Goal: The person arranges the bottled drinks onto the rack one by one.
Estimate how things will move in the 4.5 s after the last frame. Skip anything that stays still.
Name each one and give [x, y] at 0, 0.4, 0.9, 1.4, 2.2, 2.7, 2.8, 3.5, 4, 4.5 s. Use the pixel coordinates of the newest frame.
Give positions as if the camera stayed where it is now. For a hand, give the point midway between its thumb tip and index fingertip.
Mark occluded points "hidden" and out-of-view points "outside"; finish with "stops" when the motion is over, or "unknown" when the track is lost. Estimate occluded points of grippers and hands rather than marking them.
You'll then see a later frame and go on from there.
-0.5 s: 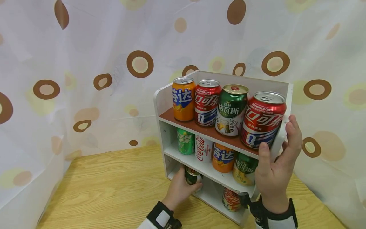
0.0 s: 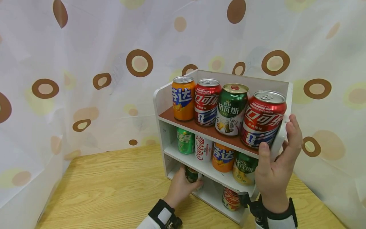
green and white kvass can: [193, 177] [195, 177] [194, 178] [195, 178] [202, 181] [208, 184] [210, 186] [213, 187] stops
left hand: [201, 168] [202, 167] [199, 170] [199, 172] [205, 174] [212, 176] [213, 177] [216, 179] [217, 178] unknown

